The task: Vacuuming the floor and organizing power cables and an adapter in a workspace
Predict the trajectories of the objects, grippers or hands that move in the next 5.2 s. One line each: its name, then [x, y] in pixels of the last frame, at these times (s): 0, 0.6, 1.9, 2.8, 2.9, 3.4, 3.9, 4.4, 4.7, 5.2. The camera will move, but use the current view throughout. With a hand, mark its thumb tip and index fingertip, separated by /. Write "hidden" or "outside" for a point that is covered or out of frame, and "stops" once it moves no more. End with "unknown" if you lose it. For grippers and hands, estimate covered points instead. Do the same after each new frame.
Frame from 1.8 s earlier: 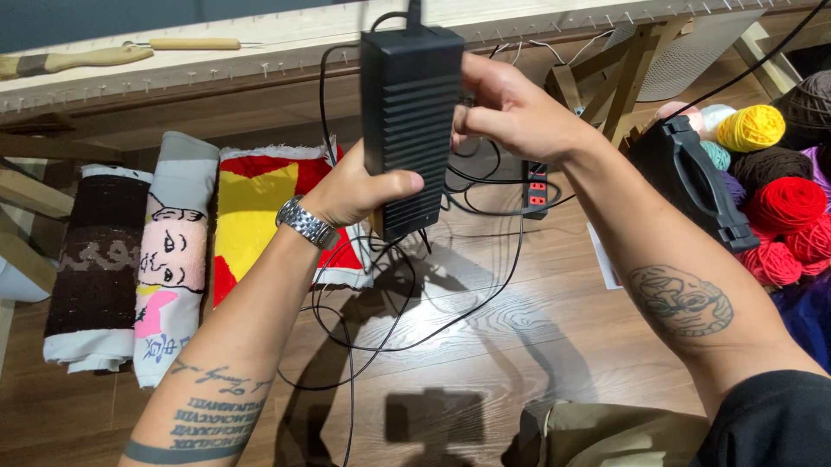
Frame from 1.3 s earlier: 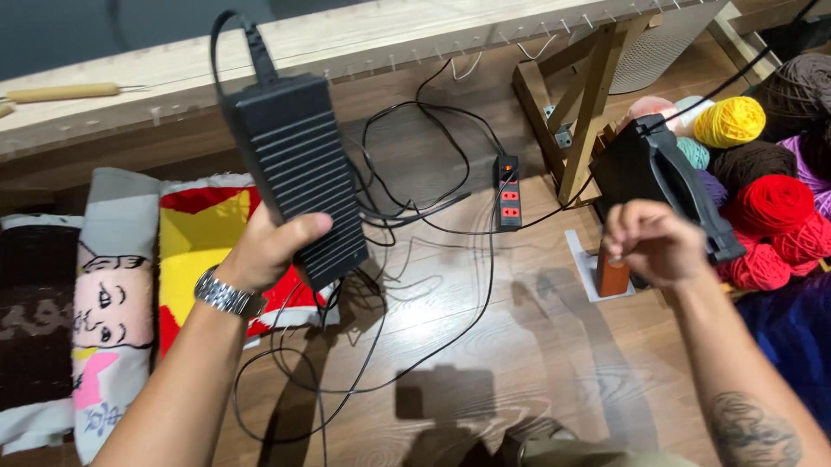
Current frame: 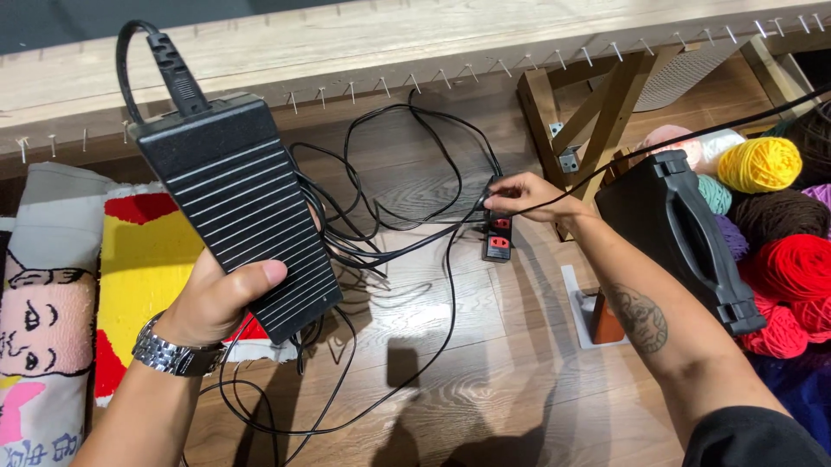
black ribbed power adapter: [243, 214] [243, 220] [369, 430] [600, 378] [611, 388] [703, 324] [716, 330] [689, 273] [704, 349] outside
black adapter power cord: [383, 249] [394, 267] outside [645, 450] [640, 454] outside outside outside outside outside
left hand: [276, 273]/[285, 226] [280, 281]/[287, 223] outside/[436, 385] [621, 395]/[622, 384] [631, 415]/[648, 383] [701, 333]/[696, 319] [726, 308]/[723, 274] [715, 240]/[680, 196] [755, 330]/[688, 253] outside
right hand: [489, 206]/[485, 198] [514, 214]/[507, 214] [539, 329]/[511, 287] [702, 443]/[701, 457] [682, 449]/outside outside/[652, 423] outside outside outside outside

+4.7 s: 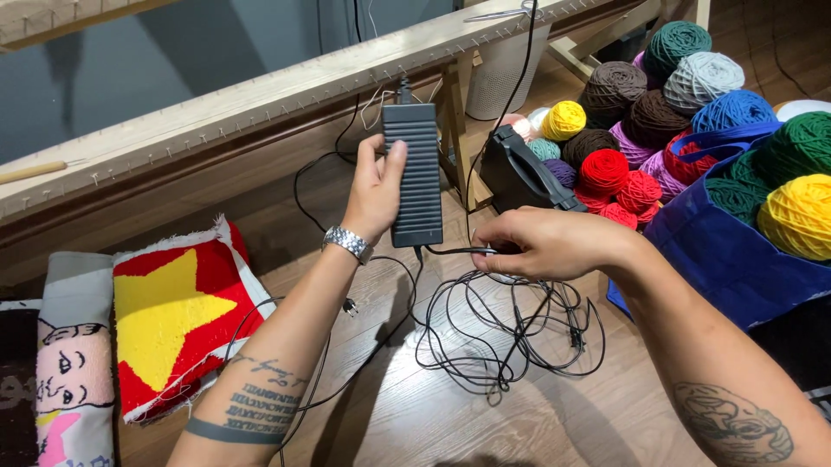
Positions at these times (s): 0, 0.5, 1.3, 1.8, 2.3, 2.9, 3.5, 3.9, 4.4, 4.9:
black ribbed power adapter: [414, 175] [454, 212] [397, 139] [456, 192] [354, 108] [458, 190] [427, 155] [385, 126] [433, 200] [442, 225]
black adapter power cord: [500, 318] [520, 309] [504, 299] [496, 289] [453, 284] [517, 275] [422, 178] [418, 273] [418, 206] [446, 225]
left hand: [406, 149]/[397, 137] [448, 184]/[465, 165] [397, 115]/[384, 97] [444, 154]/[466, 155] [330, 85]/[342, 77] [452, 172]/[464, 132] [393, 121]/[419, 108] [339, 92]/[395, 94] [414, 158]/[434, 169] [446, 196]/[462, 188]
right hand: [486, 264]/[491, 271] [528, 134]/[524, 125] [475, 216]/[466, 224] [534, 131]/[532, 115] [444, 220]/[434, 220] [546, 120]/[537, 110] [444, 162]/[421, 168] [439, 324]/[435, 322] [499, 168]/[496, 171] [501, 171]/[488, 165]

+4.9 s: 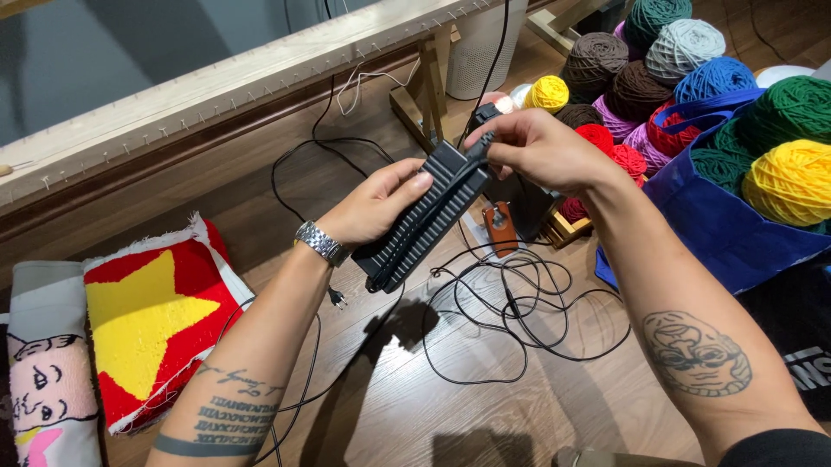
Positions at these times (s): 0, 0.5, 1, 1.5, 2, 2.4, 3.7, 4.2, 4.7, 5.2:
black ribbed power adapter: [423, 214] [406, 208] [368, 142] [409, 241] [409, 224] [367, 153] [343, 143] [391, 205] [401, 223] [394, 199]
black adapter power cord: [428, 214] [423, 206] [369, 156] [418, 242] [419, 228] [363, 157] [345, 151] [378, 208] [386, 223] [373, 199]
left hand: [426, 183]/[444, 174] [426, 186]/[416, 165] [330, 107]/[347, 125] [430, 212]/[444, 202] [424, 202]/[423, 181] [345, 128]/[341, 138] [304, 119]/[314, 137] [386, 167]/[400, 181] [395, 187]/[410, 194] [372, 158]/[389, 171]
right hand: [484, 155]/[471, 148] [494, 156]/[495, 156] [427, 255]/[433, 274] [476, 192]/[479, 193] [484, 173]/[498, 182] [407, 244]/[412, 273] [408, 215]/[422, 221] [439, 218]/[452, 224] [463, 194]/[461, 186] [459, 180]/[436, 184]

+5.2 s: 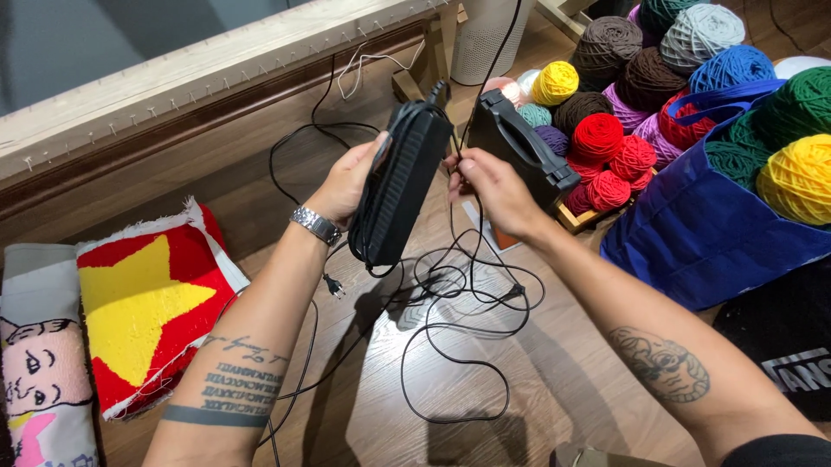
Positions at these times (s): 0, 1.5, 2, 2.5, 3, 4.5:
black ribbed power adapter: [401, 184] [428, 166] [407, 142] [375, 142] [424, 213] [379, 172]
black adapter power cord: [380, 184] [413, 166] [390, 150] [349, 158] [404, 209] [360, 198]
left hand: [380, 142]/[397, 156] [399, 123]/[427, 137] [366, 109]/[394, 125] [366, 120]/[403, 117] [409, 163]/[430, 191] [357, 138]/[373, 155]
right hand: [468, 166]/[444, 169] [453, 136]/[452, 130] [448, 156]/[439, 137] [431, 231]/[441, 238] [476, 165]/[473, 163] [428, 269]/[410, 259]

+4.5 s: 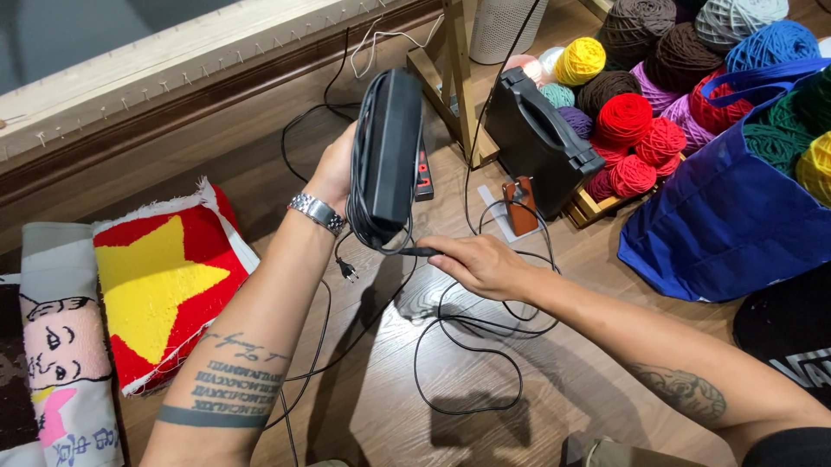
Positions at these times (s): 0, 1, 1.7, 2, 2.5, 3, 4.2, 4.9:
black ribbed power adapter: [388, 156] [355, 146] [359, 138] [360, 133] [361, 132] [366, 138] [375, 146] [396, 175]
black adapter power cord: [367, 182] [348, 191] [351, 175] [353, 171] [353, 165] [356, 169] [366, 169] [397, 179]
left hand: [366, 118]/[383, 137] [310, 92]/[361, 122] [310, 97]/[377, 97] [311, 95]/[371, 94] [308, 97]/[361, 91] [311, 92]/[365, 103] [327, 96]/[367, 117] [344, 120]/[386, 141]
right hand: [437, 257]/[418, 247] [422, 242]/[409, 235] [427, 203]/[413, 192] [436, 197]/[433, 187] [428, 206]/[416, 188] [427, 203]/[416, 191] [430, 202]/[425, 181] [378, 170]/[411, 152]

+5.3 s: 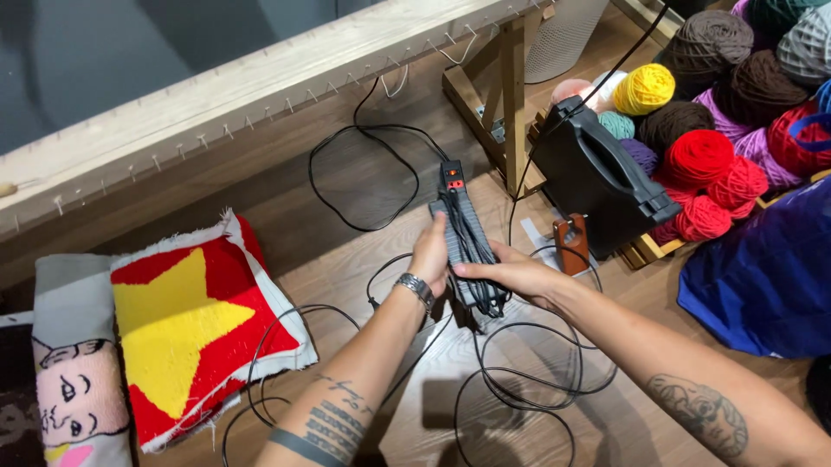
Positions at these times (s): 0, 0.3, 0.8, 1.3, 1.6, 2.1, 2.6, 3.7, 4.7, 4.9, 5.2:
black ribbed power adapter: [469, 257] [456, 245] [400, 272] [403, 239] [426, 214] [490, 204] [695, 142] [452, 181] [433, 155] [423, 166] [404, 171]
black power strip with red sockets: [453, 182] [453, 182] [443, 180] [466, 148] stops
black adapter power cord: [473, 257] [462, 245] [394, 278] [401, 241] [424, 215] [492, 204] [704, 141] [450, 181] [428, 156] [420, 166] [401, 171]
left hand: [439, 211]/[446, 223] [433, 219]/[444, 224] [377, 259]/[405, 257] [384, 230]/[398, 229] [400, 205]/[411, 205] [444, 187]/[446, 191] [610, 67]/[605, 70] [430, 292]/[405, 276] stops
right hand: [456, 270]/[464, 250] [456, 243]/[463, 237] [444, 203]/[439, 185] [434, 174]/[448, 171] [418, 213]/[422, 198] [483, 210]/[483, 196] [706, 157]/[681, 151] [451, 194]/[470, 172] [430, 181]/[456, 148] [429, 194]/[440, 180] [401, 181]/[427, 182]

